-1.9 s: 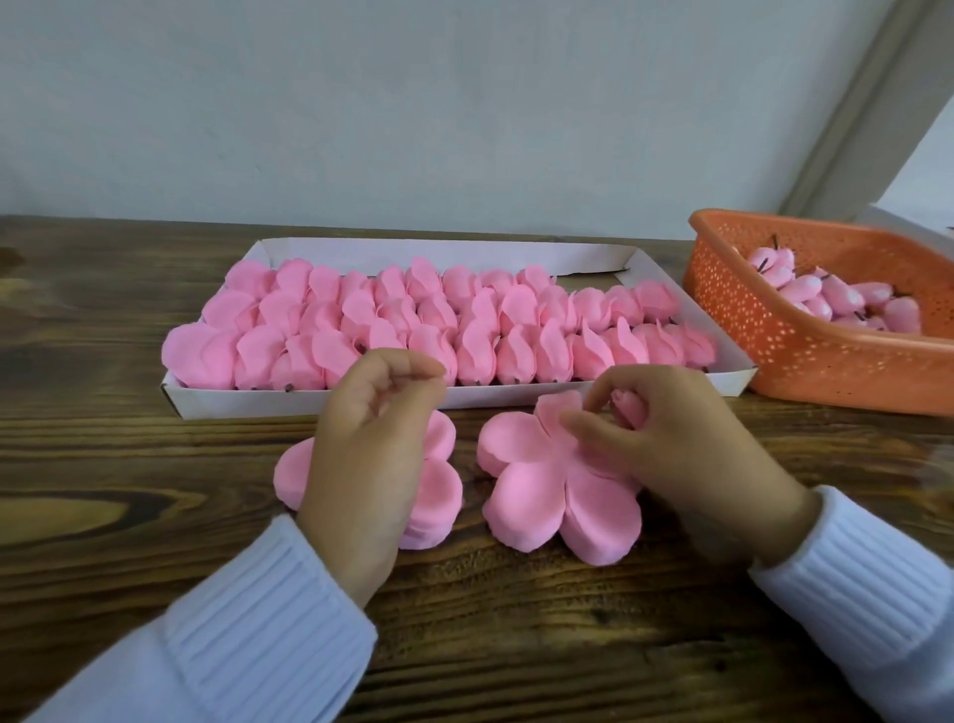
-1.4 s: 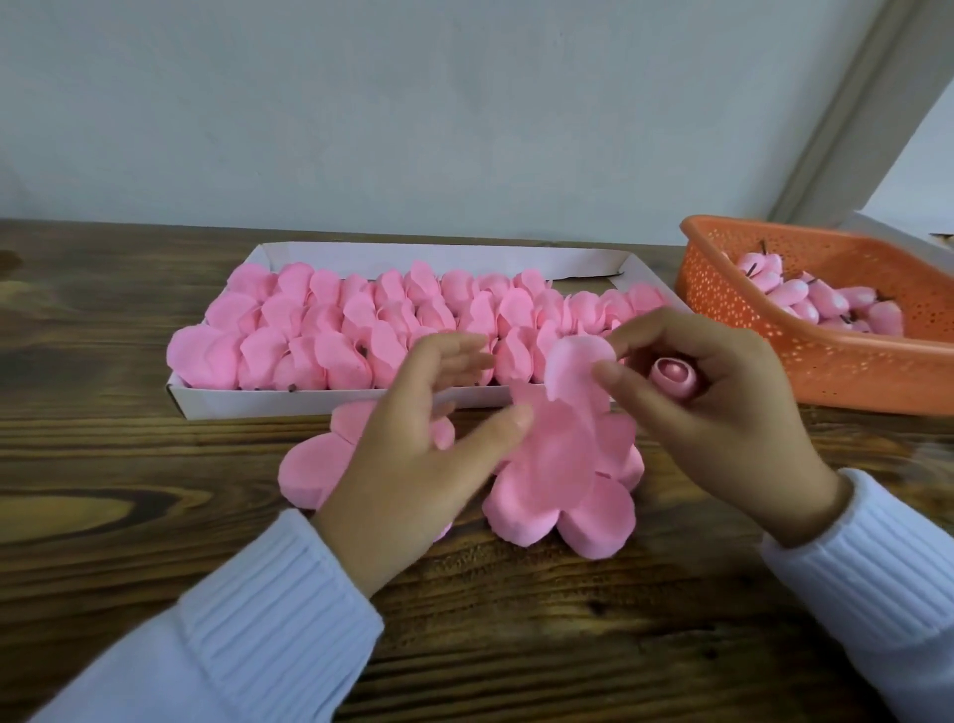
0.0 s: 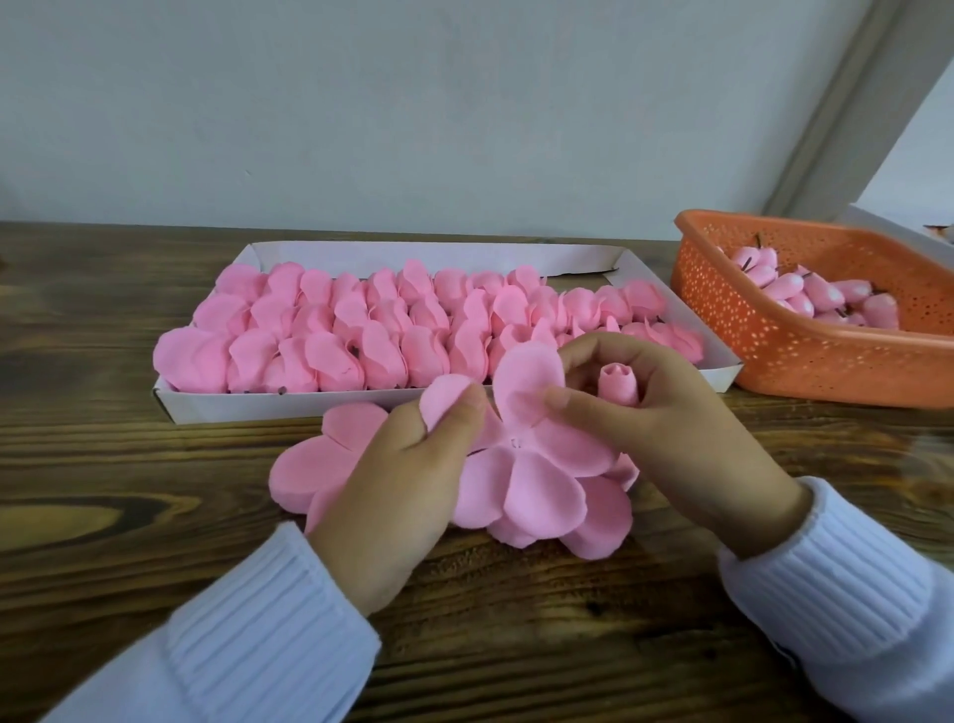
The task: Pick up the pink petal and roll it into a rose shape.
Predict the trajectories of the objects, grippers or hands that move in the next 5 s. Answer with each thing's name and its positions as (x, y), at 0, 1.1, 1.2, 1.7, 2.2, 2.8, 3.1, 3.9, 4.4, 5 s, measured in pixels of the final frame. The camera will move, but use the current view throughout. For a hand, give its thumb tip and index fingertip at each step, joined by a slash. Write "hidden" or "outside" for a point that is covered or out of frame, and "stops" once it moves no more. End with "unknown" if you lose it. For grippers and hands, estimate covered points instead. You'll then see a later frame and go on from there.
pink rose bud with wire stem: (617, 386) (585, 376) (560, 389) (539, 403) (531, 404) (512, 422) (474, 426) (471, 411) (517, 465) (513, 455)
pink five-lobed petal sheet: (516, 443) (504, 437) (506, 441) (505, 449) (503, 440) (529, 440) (532, 440) (534, 445) (548, 466) (544, 468)
left hand: (475, 372)/(512, 425) (469, 399)/(504, 407) (473, 400)/(506, 408) (485, 418)/(496, 429) (490, 417)/(521, 417) (560, 478)/(576, 451) (541, 434)/(574, 433) (525, 407)/(568, 420) (579, 481)/(599, 420) (586, 473)/(597, 454)
right hand: (545, 396)/(544, 392) (526, 414)/(544, 368) (502, 421)/(519, 376) (495, 424)/(504, 386) (494, 429)/(501, 370) (492, 443)/(525, 400) (496, 444)/(501, 409) (543, 392)/(546, 392) (525, 407)/(543, 399) (553, 396)/(538, 390)

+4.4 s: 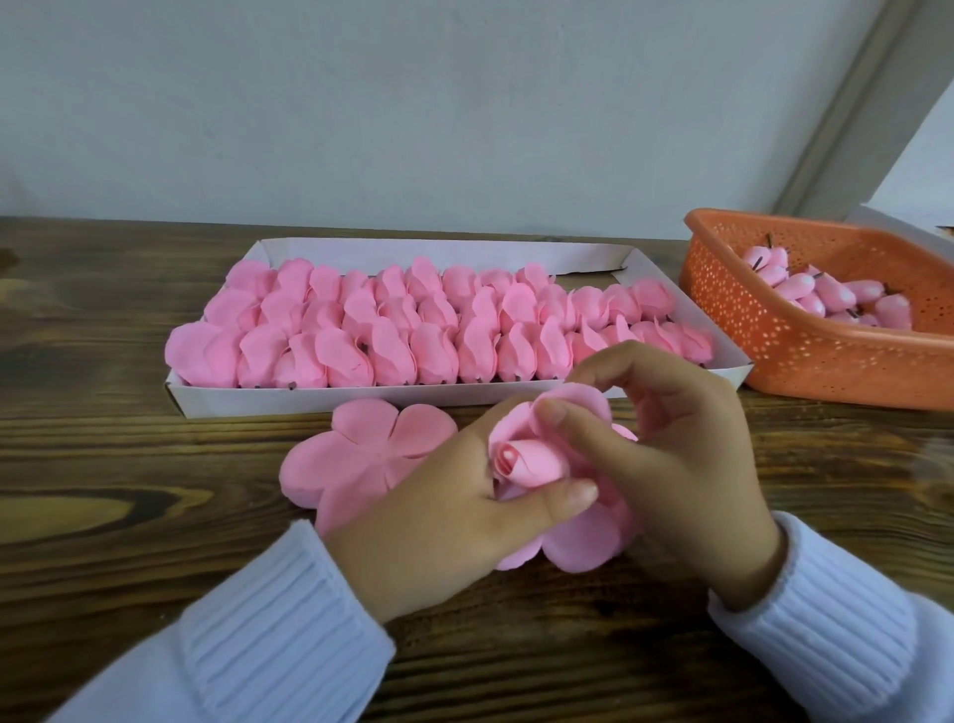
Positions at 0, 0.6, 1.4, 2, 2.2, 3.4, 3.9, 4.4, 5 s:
pink rose bud with wire stem: (528, 462) (524, 452) (490, 412) (477, 420) (460, 411) (485, 421) (458, 412) (481, 415) (457, 415)
pink five-lobed petal sheet: (555, 465) (549, 468) (535, 427) (515, 424) (529, 435) (541, 417) (524, 433) (522, 419) (514, 432)
left hand: (591, 479)/(611, 418) (598, 470)/(609, 452) (564, 399)/(611, 368) (561, 415)/(580, 362) (546, 383)/(568, 341) (567, 405)/(613, 419) (560, 390)/(568, 426) (595, 453)/(612, 423) (548, 402)/(582, 376)
right hand: (538, 404)/(555, 396) (566, 393)/(551, 387) (528, 421)/(517, 388) (519, 430)/(492, 415) (549, 376)/(529, 376) (555, 402)/(558, 406) (542, 420)/(557, 340) (514, 435)/(498, 370) (534, 411)/(505, 389)

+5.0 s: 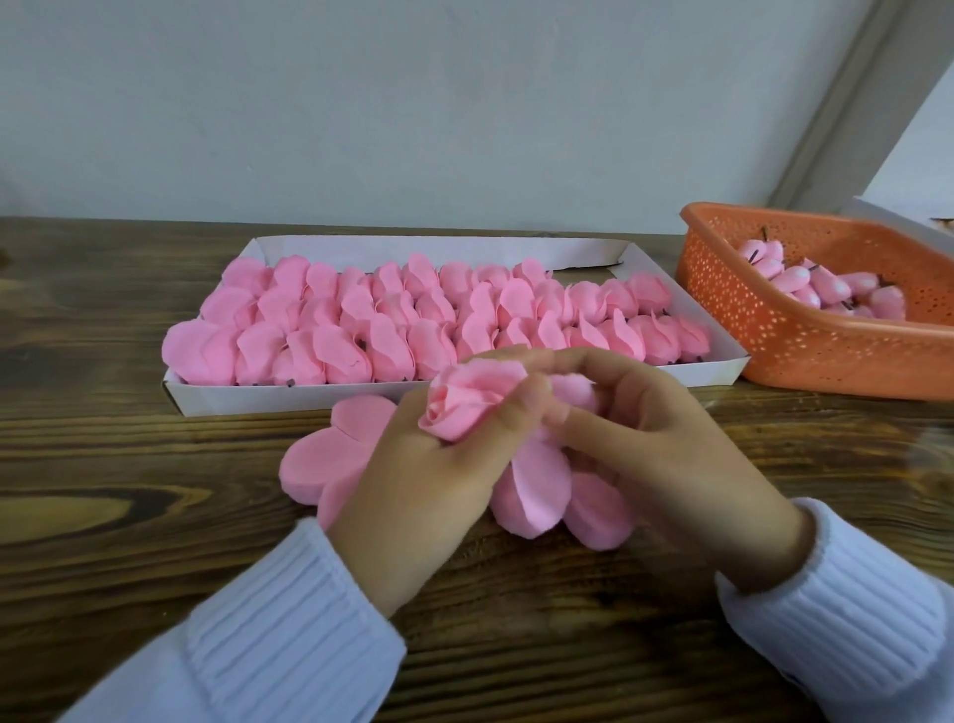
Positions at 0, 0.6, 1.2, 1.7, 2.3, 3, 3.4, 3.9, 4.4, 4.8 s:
pink rose bud with wire stem: (458, 408) (480, 422) (443, 411) (465, 425) (445, 406) (487, 437) (495, 441) (474, 425) (456, 409) (433, 395)
pink five-lobed petal sheet: (514, 425) (535, 407) (509, 411) (514, 416) (493, 398) (526, 414) (517, 443) (507, 427) (486, 410) (476, 432)
left hand: (548, 394)/(581, 368) (586, 418)/(580, 446) (547, 384)/(565, 413) (601, 458)/(594, 418) (551, 389)/(572, 380) (602, 432)/(586, 410) unknown
right hand: (534, 403)/(504, 382) (566, 383)/(557, 397) (544, 445)/(533, 368) (530, 423)/(484, 394) (532, 423)/(514, 419) (567, 392)/(582, 368) (530, 454)/(485, 399) (553, 410)/(542, 318) (505, 448)/(522, 483) (498, 459)/(512, 481)

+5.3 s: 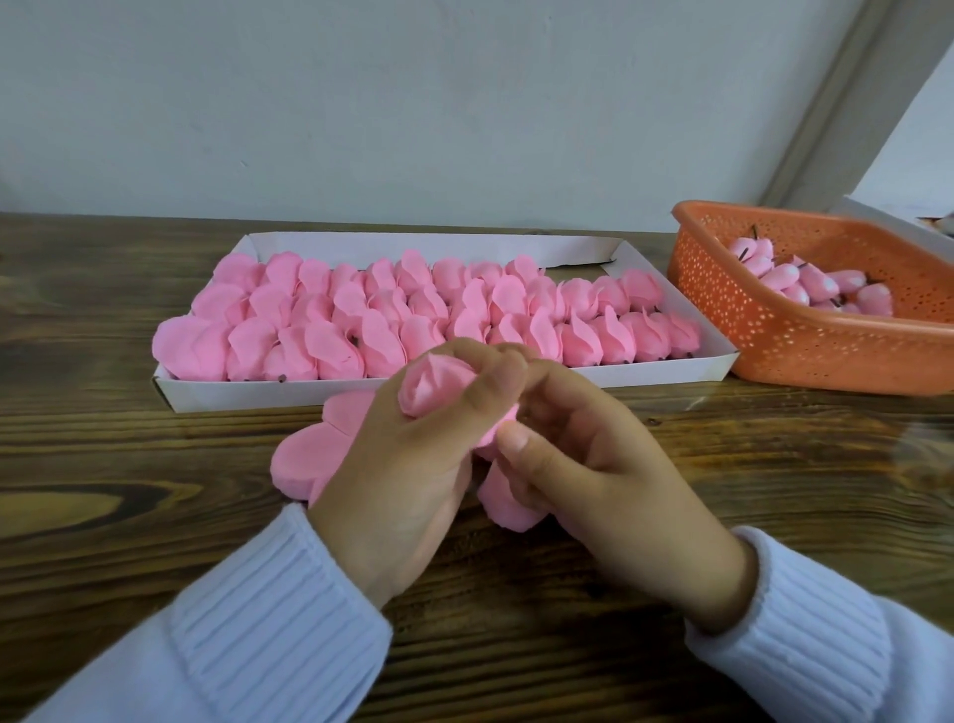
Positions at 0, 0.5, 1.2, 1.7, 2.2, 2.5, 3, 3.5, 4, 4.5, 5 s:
pink rose bud with wire stem: (437, 388) (452, 410) (454, 415) (452, 414) (408, 385) (353, 373) (345, 377) (348, 378) (350, 380) (350, 376) (398, 327)
pink five-lobed petal sheet: (459, 398) (469, 412) (472, 411) (470, 414) (424, 397) (359, 377) (351, 381) (355, 383) (356, 384) (356, 378) (402, 331)
pink five-lobed petal sheet: (326, 443) (326, 443) (326, 443) (326, 443) (326, 443) (326, 443) (394, 466) (398, 466) (402, 456) (438, 383) (548, 385)
left hand: (556, 375)/(522, 395) (559, 409)/(570, 430) (594, 439)/(561, 458) (562, 415)/(559, 470) (417, 280)/(427, 389) (301, 265)/(352, 331) (296, 275)/(344, 335) (301, 274)/(354, 336) (302, 276)/(353, 334) (296, 267)/(340, 346) (347, 204)/(405, 315)
right hand: (490, 430)/(465, 390) (513, 422)/(472, 461) (495, 445)/(449, 457) (503, 436)/(449, 453) (496, 409)/(466, 413) (468, 393)/(458, 399) (414, 498)/(423, 498) (428, 468)/(409, 469) (447, 455)/(419, 463) (510, 344)/(485, 355) (541, 366)/(586, 349)

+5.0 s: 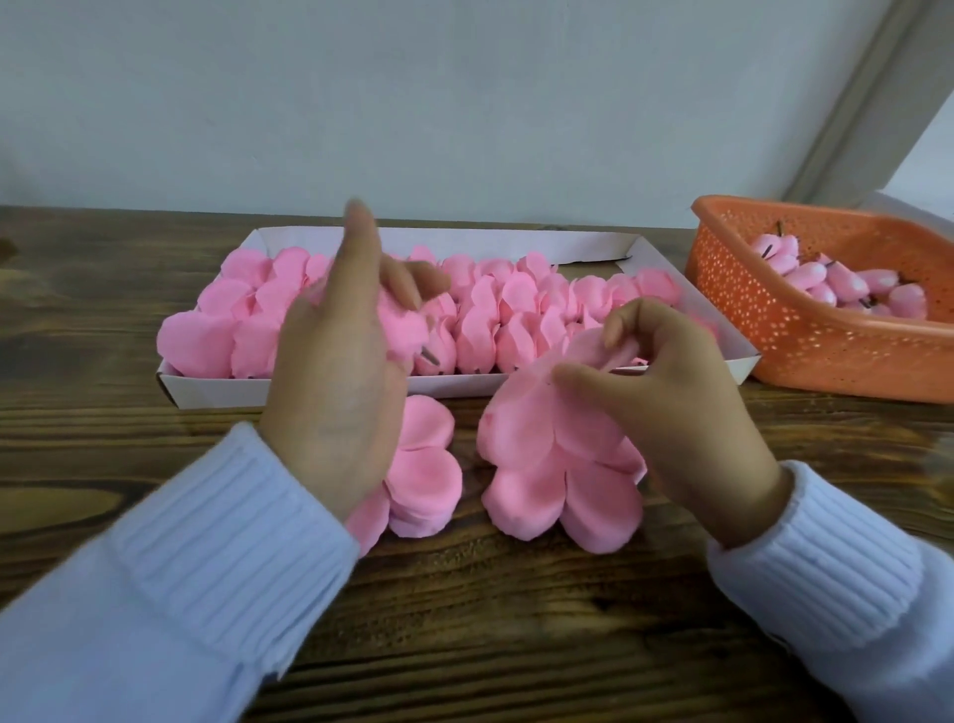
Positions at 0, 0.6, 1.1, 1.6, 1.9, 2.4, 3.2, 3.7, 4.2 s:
pink rose bud with wire stem: (400, 326) (438, 343) (445, 352) (447, 354) (453, 362) (425, 348) (470, 363) (466, 356) (459, 357)
pink five-lobed petal sheet: (404, 331) (481, 375) (486, 379) (490, 384) (496, 390) (475, 367) (489, 369) (486, 362) (473, 354)
pink five-lobed petal sheet: (556, 391) (522, 412) (529, 409) (534, 416) (534, 417) (504, 395) (520, 396) (515, 386) (534, 400)
left hand: (348, 197)/(406, 314) (456, 265)/(515, 373) (468, 284)/(530, 369) (477, 278)/(537, 369) (492, 294)/(557, 380) (443, 272)/(529, 346) (451, 257)/(553, 314) (469, 260)/(465, 198) (562, 322)/(527, 264)
right hand: (550, 367)/(598, 351) (512, 398)/(530, 333) (526, 384)/(524, 352) (528, 381)/(528, 351) (534, 374)/(525, 344) (575, 339)/(527, 347) (502, 406)/(483, 385) (527, 389)/(487, 377) (503, 379)/(473, 346)

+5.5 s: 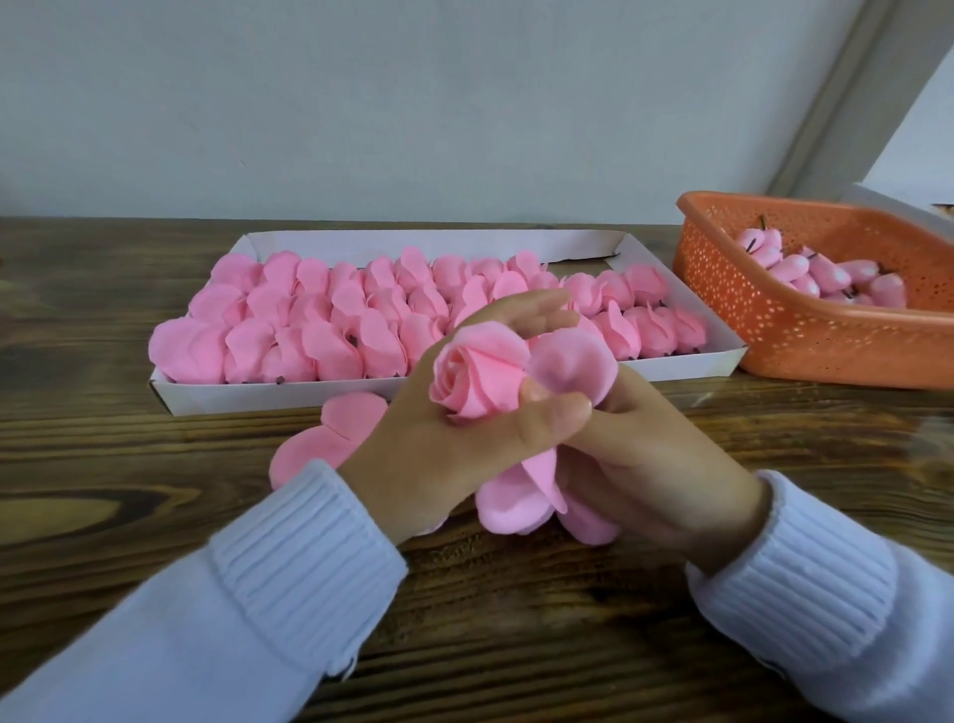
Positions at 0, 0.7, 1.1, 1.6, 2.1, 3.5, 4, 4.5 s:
pink rose bud with wire stem: (468, 376) (462, 354) (460, 353) (474, 369) (485, 380) (482, 393) (473, 379) (501, 404)
pink five-lobed petal sheet: (489, 373) (479, 351) (476, 350) (490, 369) (502, 382) (504, 396) (491, 382) (515, 413)
pink five-lobed petal sheet: (549, 401) (530, 399) (533, 402) (543, 407) (544, 418) (553, 439) (533, 424) (544, 430)
left hand: (609, 432)/(581, 303) (546, 346)/(559, 296) (547, 337)/(559, 295) (564, 364)/(581, 316) (567, 380)/(591, 353) (593, 421)/(613, 372) (584, 373)/(585, 351) (588, 427)/(591, 396)
right hand: (515, 392)/(464, 371) (531, 345)/(493, 346) (539, 347)/(526, 337) (563, 333)/(547, 353) (537, 352)/(531, 345) (526, 413)/(497, 314) (552, 344)/(557, 299) (548, 344)/(546, 350)

